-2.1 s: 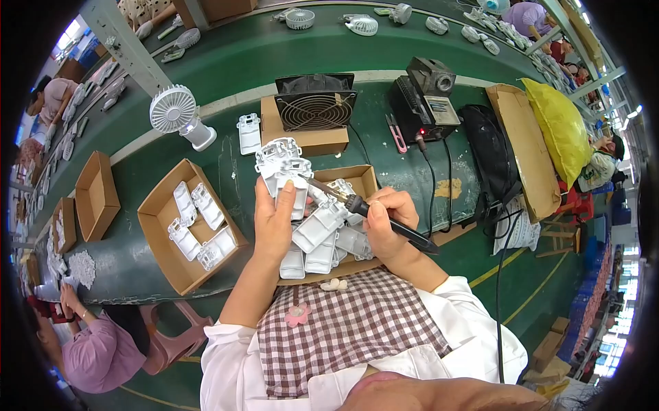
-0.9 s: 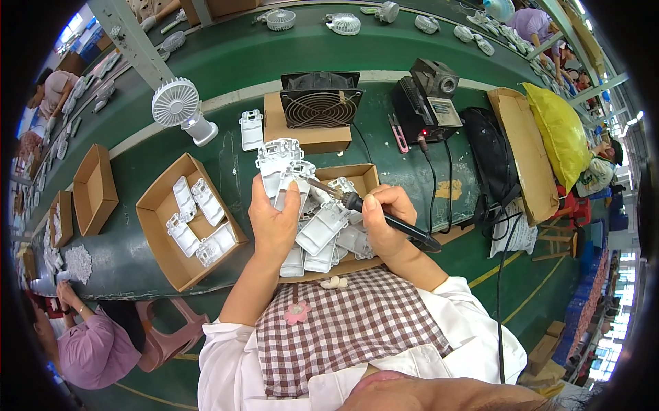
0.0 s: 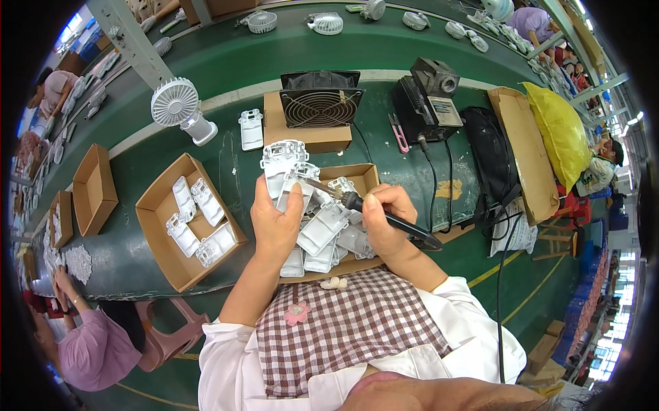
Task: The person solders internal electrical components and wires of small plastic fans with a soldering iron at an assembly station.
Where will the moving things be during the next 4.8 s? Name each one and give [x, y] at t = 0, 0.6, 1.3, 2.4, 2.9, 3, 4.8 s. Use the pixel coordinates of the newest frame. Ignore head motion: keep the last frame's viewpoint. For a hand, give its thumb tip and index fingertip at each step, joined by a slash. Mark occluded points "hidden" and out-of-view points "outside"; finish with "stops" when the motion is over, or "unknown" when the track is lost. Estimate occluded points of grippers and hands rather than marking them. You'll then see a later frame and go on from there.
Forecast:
stack of white plastic housings: [288, 173] [301, 181] [294, 184] [298, 187] stops
left hand: [296, 188]/[281, 172] [300, 182]/[298, 179] [293, 185]/[289, 177] [298, 190]/[292, 181] [297, 191]/[286, 178] [298, 194]/[282, 178] [297, 191]/[297, 179]
right hand: [367, 200]/[373, 205] [381, 205]/[383, 204] unknown

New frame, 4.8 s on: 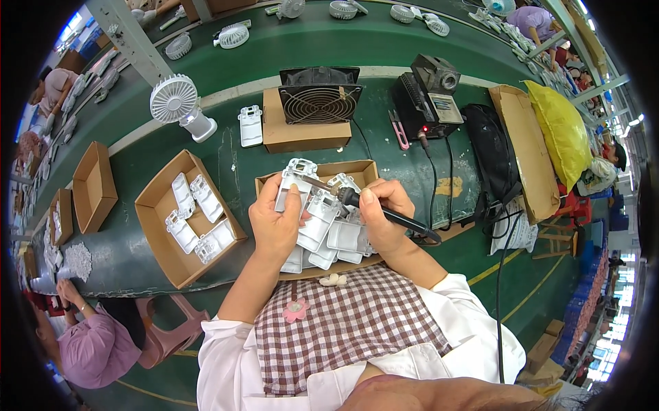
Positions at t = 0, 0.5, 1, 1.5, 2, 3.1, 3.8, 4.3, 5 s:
black soldering iron: [368, 206] [381, 203] [374, 203] [369, 202] [368, 203] [377, 205] [383, 205] [373, 206] [369, 207]
stack of white plastic housings: [297, 185] [290, 202] [290, 202] [290, 202] [290, 202] [290, 202] hidden hidden hidden
stack of white plastic housings: [214, 241] [217, 240] [219, 238] [167, 230] [152, 221] [173, 229] [277, 181] [289, 180] [290, 182]
left hand: [297, 187]/[297, 175] [254, 206]/[239, 197] [222, 236]/[212, 232] [163, 229]/[156, 206] [150, 224]/[142, 221] [175, 226]/[152, 223] [291, 185]/[279, 169] [304, 188]/[292, 175] [304, 189]/[295, 177]
right hand: [364, 194]/[369, 199] [387, 194]/[389, 199] [374, 195]/[380, 198] [369, 194]/[375, 198] [368, 195]/[374, 198] [376, 194]/[378, 199] [391, 200]/[394, 196] [372, 200]/[377, 200] [366, 197]/[372, 200]

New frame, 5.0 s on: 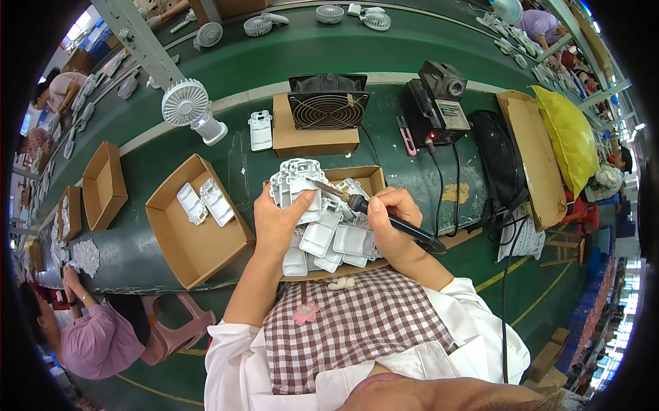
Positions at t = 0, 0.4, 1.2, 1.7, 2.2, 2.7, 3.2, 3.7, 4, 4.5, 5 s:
left hand: [311, 193]/[303, 181] [313, 194]/[306, 182] [323, 200]/[309, 181] [300, 189]/[296, 179] [300, 187]/[296, 173] [295, 185]/[293, 171] [295, 187]/[298, 174] [296, 186]/[299, 176] [301, 190]/[303, 176] [299, 189]/[301, 177] [294, 205]/[283, 169]
right hand: [371, 203]/[378, 206] [372, 203]/[377, 207] [392, 214]/[394, 209] [370, 206]/[375, 210] [368, 205]/[373, 209] [377, 206]/[380, 210] [378, 208]/[382, 211] [376, 208]/[380, 211] [367, 207]/[374, 211] [367, 207]/[374, 211] [378, 214]/[381, 212]

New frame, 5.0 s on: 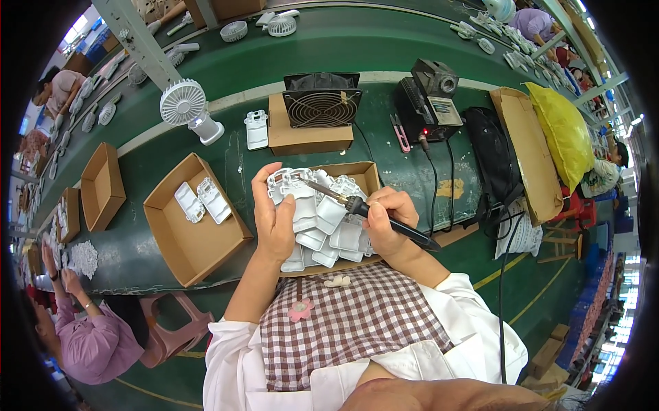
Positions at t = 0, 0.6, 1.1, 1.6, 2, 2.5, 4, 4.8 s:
black soldering iron: [372, 214] [364, 215] [360, 215] [362, 214] [361, 215] [376, 209] [450, 89] [450, 89]
stack of white plastic housings: [290, 192] [285, 195] [286, 196] [290, 196] [292, 197] [291, 208] [273, 199] [273, 199]
white handheld fan: [186, 108] [186, 108] [186, 108] [186, 108] [186, 108] hidden [131, 103] [42, 173]
left hand: [290, 201]/[279, 166] [286, 190]/[280, 164] [286, 192]/[285, 171] [290, 193]/[291, 171] [293, 194]/[292, 171] [282, 207]/[266, 184] [206, 126]/[203, 112] [172, 161]/[168, 141]
right hand: [373, 208]/[376, 207] [355, 208]/[361, 207] [350, 207]/[359, 209] [355, 206]/[362, 207] [353, 207]/[360, 208] [377, 202]/[382, 202] [273, 150]/[279, 107] [185, 163]/[179, 144]

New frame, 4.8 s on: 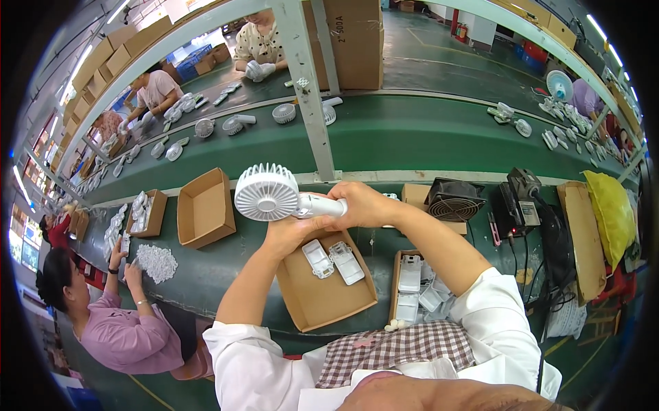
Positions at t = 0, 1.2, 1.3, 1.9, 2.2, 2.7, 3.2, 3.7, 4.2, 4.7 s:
white handheld fan: [280, 196] [265, 156] [258, 154] [255, 150] [252, 134] [222, 140] stops
left hand: [334, 222]/[327, 202] [283, 152]/[284, 135] [280, 151]/[279, 132] [267, 155]/[268, 154] [263, 136]/[258, 136] [194, 155]/[190, 148] [184, 167]/[180, 156] [181, 167]/[178, 156] [177, 170]/[175, 160] [176, 171]/[160, 167]
right hand: [335, 225]/[329, 205] [288, 155]/[284, 163] [286, 154]/[282, 162] [278, 167]/[284, 173] [283, 190]/[285, 189] [288, 195]/[292, 195] [284, 207]/[290, 207] stops

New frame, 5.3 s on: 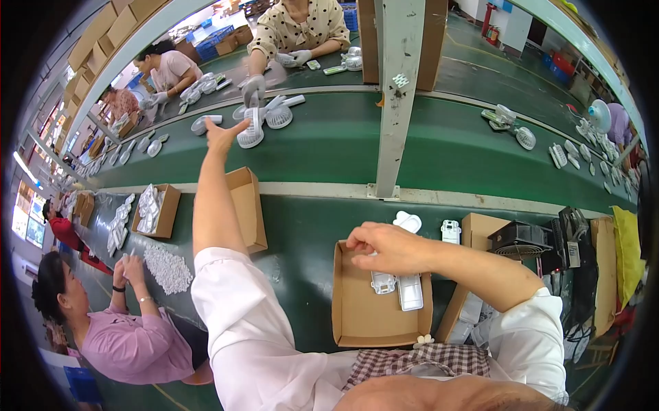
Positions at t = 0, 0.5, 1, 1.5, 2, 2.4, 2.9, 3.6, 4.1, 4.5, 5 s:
white handheld fan: hidden [258, 112] [312, 207] [471, 221] [447, 204] [435, 201] [436, 207] [425, 201] [415, 200] stops
single white plastic housing: [383, 277] [383, 277] [383, 277] [383, 277] [383, 277] [383, 277] [383, 277] [383, 277] [383, 277] [379, 261] [377, 277]
left hand: [250, 123]/[209, 117] [260, 121]/[240, 114] [256, 206]/[245, 160] [417, 206]/[421, 155] [418, 202]/[421, 166] [413, 199]/[415, 165] [413, 207]/[421, 172] [419, 205]/[419, 158] [390, 268]/[376, 265] [403, 290]/[394, 255] [373, 283]/[382, 252]
right hand: [360, 260]/[359, 247] [390, 252]/[390, 239] [422, 227]/[412, 210] [415, 224]/[412, 202] [414, 225]/[412, 203] [416, 223]/[412, 202] [427, 215]/[423, 207] [490, 272]/[487, 237] [526, 325]/[531, 317] [523, 310]/[528, 302] [523, 302]/[527, 299]

